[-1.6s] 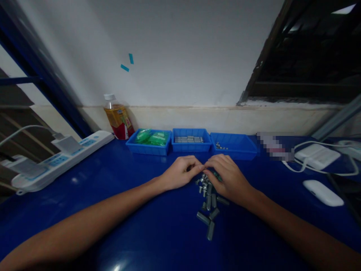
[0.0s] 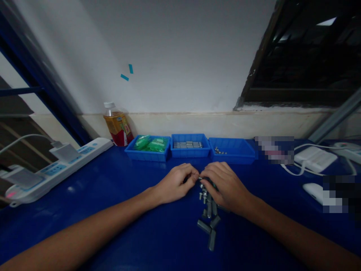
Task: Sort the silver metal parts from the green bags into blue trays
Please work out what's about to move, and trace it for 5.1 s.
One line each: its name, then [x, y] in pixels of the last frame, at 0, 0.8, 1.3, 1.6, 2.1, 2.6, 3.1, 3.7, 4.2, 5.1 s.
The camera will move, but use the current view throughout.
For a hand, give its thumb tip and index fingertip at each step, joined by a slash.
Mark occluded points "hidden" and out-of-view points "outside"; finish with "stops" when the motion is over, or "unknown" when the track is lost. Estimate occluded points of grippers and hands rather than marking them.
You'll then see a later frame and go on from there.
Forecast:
left hand: [198, 176]/[197, 182] [197, 180]/[199, 177] [205, 179]/[200, 166] [202, 182]/[203, 173] [202, 176]/[199, 181] [199, 187]/[204, 185] [202, 178]/[199, 182] [201, 193]/[203, 193] [195, 182]/[198, 183] [201, 198]/[203, 199]
right hand: [203, 180]/[201, 180] [206, 176]/[203, 169] [205, 179]/[200, 178] [207, 174]/[206, 180] [205, 180]/[202, 178] [228, 151]/[231, 151] [203, 183]/[202, 179] [230, 150]/[233, 152] [207, 172]/[210, 170] [230, 150]/[233, 152]

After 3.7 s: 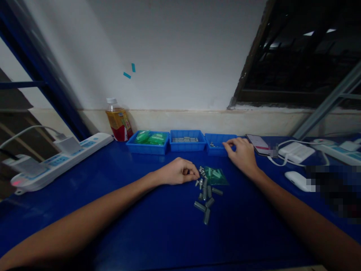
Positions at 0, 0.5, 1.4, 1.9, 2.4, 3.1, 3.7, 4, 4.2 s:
small silver screw: hidden hidden hidden [192, 166] [197, 165] [220, 144] hidden hidden hidden
small silver screw: hidden hidden hidden hidden hidden hidden [199, 164] [223, 143] hidden
left hand: [197, 180]/[199, 180] [192, 171]/[195, 172] [197, 183]/[199, 185] [188, 166]/[192, 168] [198, 170]/[199, 168] [200, 184]/[204, 184] [199, 159]/[196, 170] [197, 173]/[203, 171] [199, 169]/[197, 170]
right hand: [224, 143]/[226, 146] [203, 161]/[205, 159] [223, 143]/[226, 146] [196, 172]/[195, 167] [199, 164]/[200, 165] [221, 145]/[222, 147] [200, 165]/[201, 164] [222, 143]/[227, 146] [214, 150]/[218, 147]

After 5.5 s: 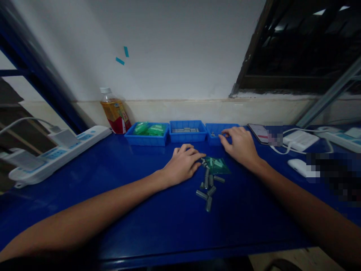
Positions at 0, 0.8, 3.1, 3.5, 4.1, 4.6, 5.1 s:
small silver screw: hidden hidden hidden [199, 155] [199, 153] [199, 153] [221, 134]
left hand: [200, 163]/[205, 155] [199, 153]/[198, 149] [202, 169]/[200, 167] [199, 155]/[197, 156] [200, 155]/[195, 153] [198, 155]/[200, 153] [203, 171]/[211, 167]
right hand: [219, 137]/[220, 135] [203, 155]/[202, 155] unknown

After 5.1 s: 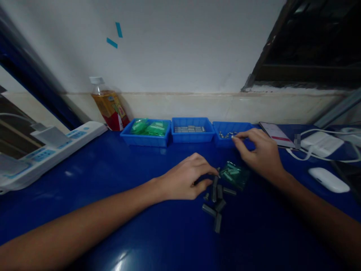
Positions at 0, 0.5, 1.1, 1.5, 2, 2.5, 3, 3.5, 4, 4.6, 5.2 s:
silver hex standoff: [215, 181] [215, 181] [215, 181] [210, 181] [209, 164] [210, 161] [212, 158] [213, 164] [213, 161] [212, 162] [238, 135]
silver hex standoff: [214, 194] [214, 194] [214, 194] [214, 194] [214, 194] [214, 194] [214, 194] [214, 194] [214, 194] [214, 194] [210, 174]
small silver screw: hidden hidden [209, 165] [243, 133] hidden hidden hidden hidden hidden hidden hidden
left hand: [212, 182]/[220, 177] [206, 175]/[210, 174] [206, 168]/[206, 167] [209, 186]/[217, 183] [206, 165]/[205, 165] [209, 165]/[208, 164] [208, 165]/[213, 159] [210, 170]/[211, 165] [209, 166]/[210, 167] [210, 168]/[208, 166] [211, 180]/[209, 176]
right hand: [235, 139]/[235, 141] [224, 150]/[225, 148] [213, 165]/[212, 166] [244, 133]/[245, 136] [211, 175]/[209, 167] [216, 164]/[215, 166] [217, 162]/[216, 163] [220, 163]/[219, 171] [217, 167]/[215, 165] [214, 170]/[214, 165] [237, 136]/[239, 138]

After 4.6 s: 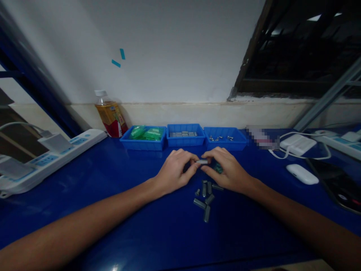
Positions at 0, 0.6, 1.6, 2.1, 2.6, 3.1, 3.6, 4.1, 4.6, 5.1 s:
silver hex standoff: [202, 162] [226, 138] hidden hidden hidden hidden hidden hidden hidden hidden
silver hex standoff: [204, 190] [201, 172] [202, 162] [199, 156] [183, 129] hidden hidden hidden hidden hidden
small silver screw: [197, 192] [197, 192] [197, 192] [197, 192] [197, 192] [197, 192] [197, 192] [197, 192] [192, 176] [195, 174]
left hand: [200, 165]/[199, 164] [202, 177]/[200, 174] [198, 160]/[199, 163] [196, 156]/[196, 158] [184, 128]/[182, 128] [179, 131]/[180, 130] [179, 134]/[179, 134] [184, 129]/[183, 130] [189, 174]/[192, 177] [195, 175]/[195, 178]
right hand: [203, 167]/[203, 163] [224, 139]/[226, 141] [202, 166]/[202, 165] [211, 154]/[209, 152] [217, 140]/[214, 141] [220, 136]/[215, 138] [221, 142]/[219, 141] [218, 142]/[215, 143] [190, 127]/[191, 123] [206, 168]/[202, 162]

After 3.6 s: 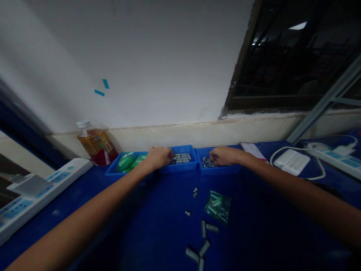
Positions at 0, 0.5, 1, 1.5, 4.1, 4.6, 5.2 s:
silver hex standoff: [192, 255] [192, 255] [192, 255] [192, 255] [188, 213] [186, 207] [184, 207]
left hand: [171, 159]/[171, 158] [175, 157]/[174, 157] [181, 215]/[185, 217] [187, 218]/[188, 219] [184, 216]/[184, 217] [183, 211]/[184, 208] [179, 207]/[182, 210]
right hand: [216, 165]/[213, 163] [212, 166]/[209, 166] [181, 156]/[182, 149] [199, 209]/[194, 200] unknown

